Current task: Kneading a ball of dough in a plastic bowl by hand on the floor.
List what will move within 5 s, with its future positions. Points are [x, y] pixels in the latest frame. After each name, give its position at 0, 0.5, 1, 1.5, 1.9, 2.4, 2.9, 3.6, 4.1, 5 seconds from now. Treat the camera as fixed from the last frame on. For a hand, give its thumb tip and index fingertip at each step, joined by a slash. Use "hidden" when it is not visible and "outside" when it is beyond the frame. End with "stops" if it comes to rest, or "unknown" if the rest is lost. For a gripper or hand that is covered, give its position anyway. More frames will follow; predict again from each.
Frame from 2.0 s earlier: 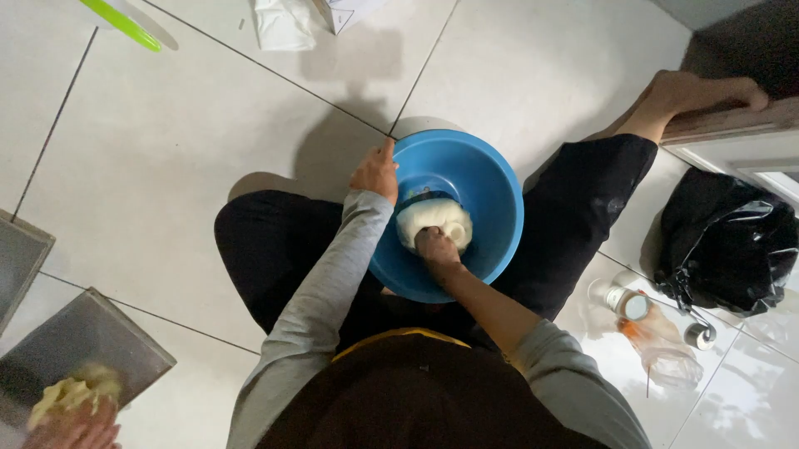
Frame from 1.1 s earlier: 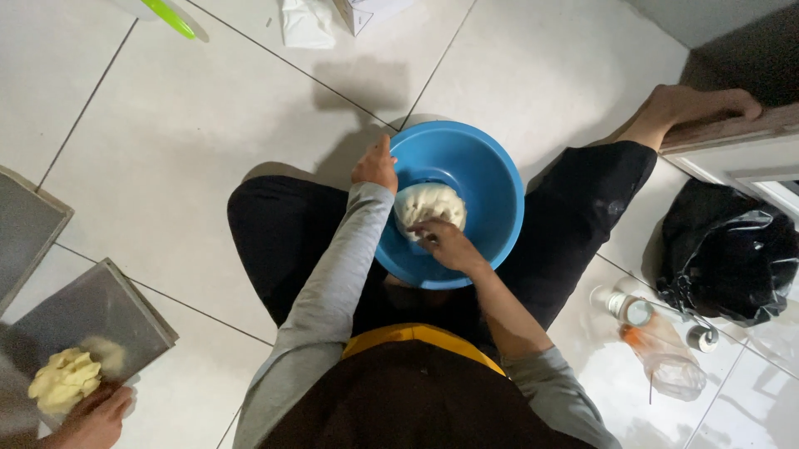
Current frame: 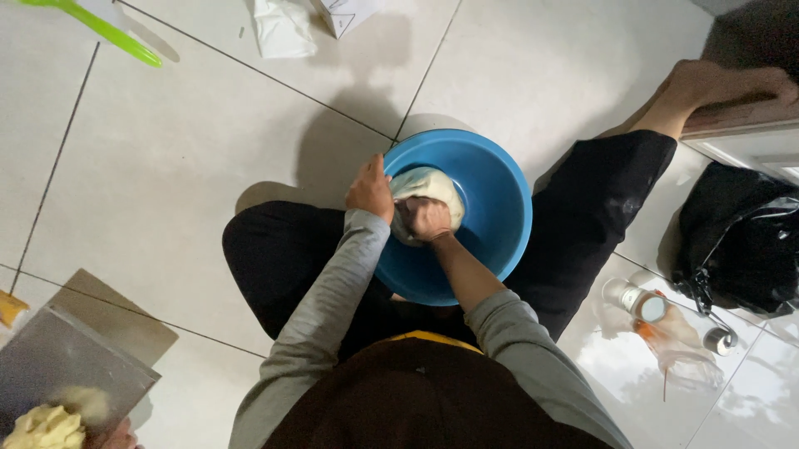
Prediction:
ball of white dough: [424, 203] [426, 211] [429, 209] [431, 234] [418, 246] [417, 258] [452, 206] [442, 216] [441, 223] [467, 225]
right hand: [406, 209]/[412, 216] [405, 223]/[412, 225] [460, 165]/[458, 170] [420, 212]/[431, 206] [408, 270]/[429, 229] [416, 277]/[425, 244] [424, 247]/[441, 211] [467, 183]/[460, 178] [405, 212]/[434, 194] [507, 207]/[495, 232]

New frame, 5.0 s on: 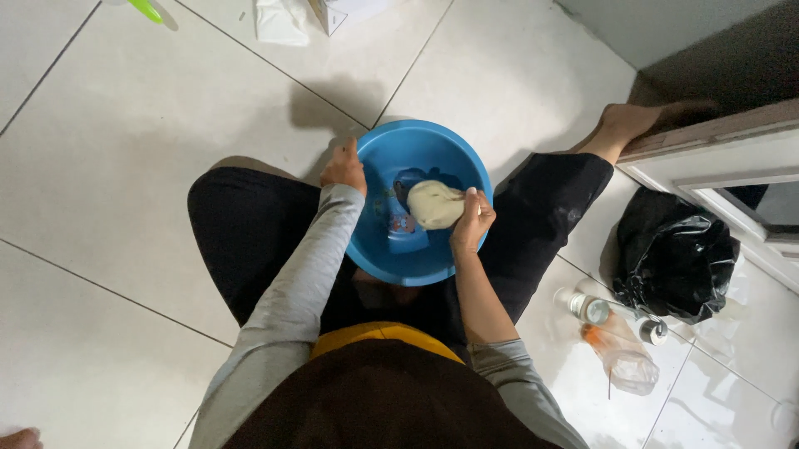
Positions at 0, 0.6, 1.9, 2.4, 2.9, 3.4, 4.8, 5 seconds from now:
ball of white dough: [437, 205] [407, 218] [407, 230] [415, 195] [411, 211] [413, 169] [403, 238] [401, 226]
right hand: [474, 188]/[462, 212] [405, 199]/[418, 182] [416, 203]/[412, 217] [399, 224]/[395, 212] [391, 248]/[398, 241] [395, 166]/[421, 136] [382, 226]/[395, 211] [380, 191]/[393, 167]

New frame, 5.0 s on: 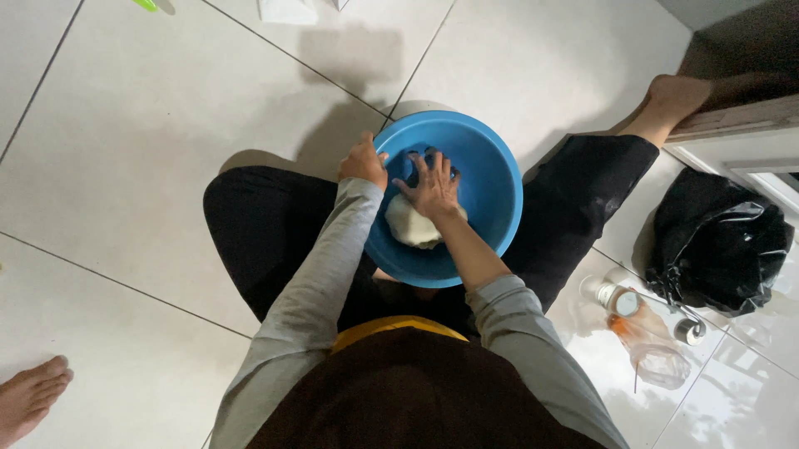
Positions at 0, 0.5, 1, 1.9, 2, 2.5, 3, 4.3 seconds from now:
ball of white dough: [421, 220] [416, 238] [431, 190] [420, 213] [417, 205] [412, 232] [427, 180] [420, 197]
right hand: [398, 183]/[412, 156] [411, 252]/[416, 214] [420, 238]/[408, 198] [399, 203]/[408, 185] [416, 183]/[423, 174] [404, 228]/[417, 214] [407, 205]/[409, 202] [423, 197]/[440, 183]

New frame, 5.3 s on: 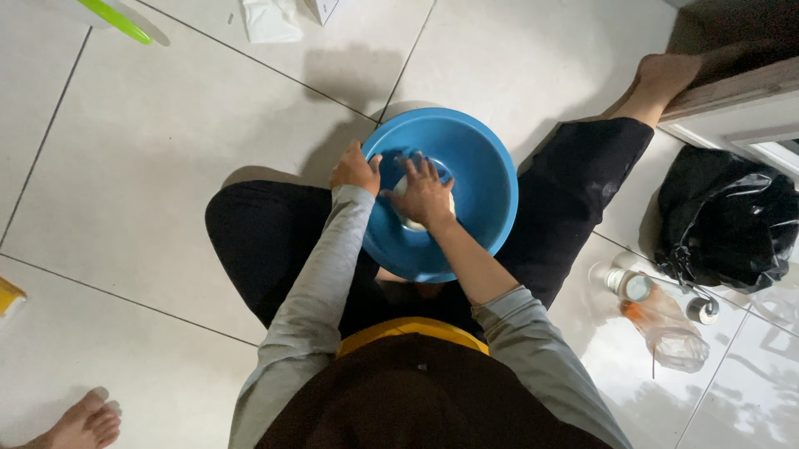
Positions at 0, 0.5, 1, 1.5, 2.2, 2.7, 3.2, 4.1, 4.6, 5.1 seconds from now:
ball of white dough: [422, 201] [415, 217] [418, 202] [419, 192] [430, 221] [463, 192] [426, 184] [421, 233] [417, 231] [421, 201]
left hand: [377, 156]/[355, 146] [391, 146]/[368, 134] [390, 150]/[369, 140] [386, 150]/[368, 135] [382, 149]/[364, 132] [378, 152]/[358, 134] [374, 151]/[357, 137] [372, 155]/[357, 144] [383, 151]/[360, 148] [383, 152]/[365, 142]
right hand: [388, 195]/[399, 160] [392, 242]/[396, 217] [388, 200]/[398, 180] [392, 150]/[404, 159] [400, 204]/[415, 210] [513, 182]/[488, 178] [419, 236]/[403, 211] [394, 195]/[406, 204] [392, 232]/[402, 215] [390, 163]/[403, 170]

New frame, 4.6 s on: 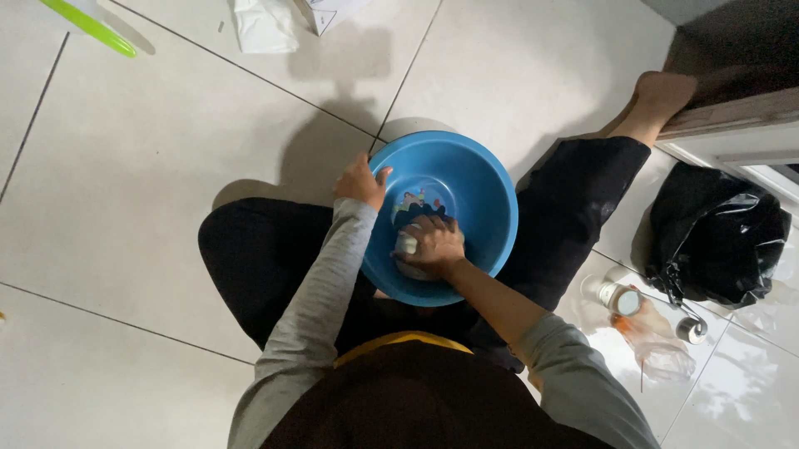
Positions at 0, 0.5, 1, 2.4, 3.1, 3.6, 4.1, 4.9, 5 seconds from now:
ball of white dough: [422, 249] [425, 218] [431, 225] [431, 226] [431, 250] [426, 215] [426, 237] [426, 212] [425, 215]
right hand: [397, 250]/[407, 233] [395, 179]/[407, 186] [411, 184]/[421, 199] [408, 185]/[415, 195] [406, 246]/[413, 231] [395, 181]/[405, 185] [398, 210]/[411, 199] [395, 177]/[403, 180] [395, 177]/[403, 182]

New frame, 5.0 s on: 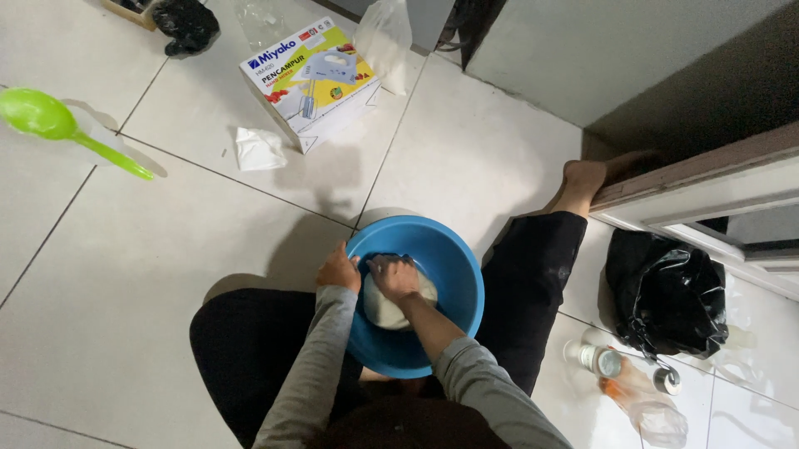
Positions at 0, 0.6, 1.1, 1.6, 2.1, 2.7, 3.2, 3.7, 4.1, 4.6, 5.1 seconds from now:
ball of white dough: [398, 298] [414, 323] [397, 294] [407, 310] [410, 317] [395, 293] [388, 292] [384, 274] [387, 288] [394, 293] [394, 298]
blue plastic bowl: [409, 297] [413, 293] [413, 296] [415, 296] [413, 293] [416, 284] stops
right hand: [368, 264]/[376, 269] [400, 353]/[397, 325] [374, 267]/[378, 270] [373, 290]/[386, 281] [392, 299]/[399, 299] [399, 295]/[414, 290] [402, 283]/[408, 278] [405, 254]/[409, 235] [402, 279]/[409, 260] [402, 308]/[406, 288] [406, 306]/[408, 284]

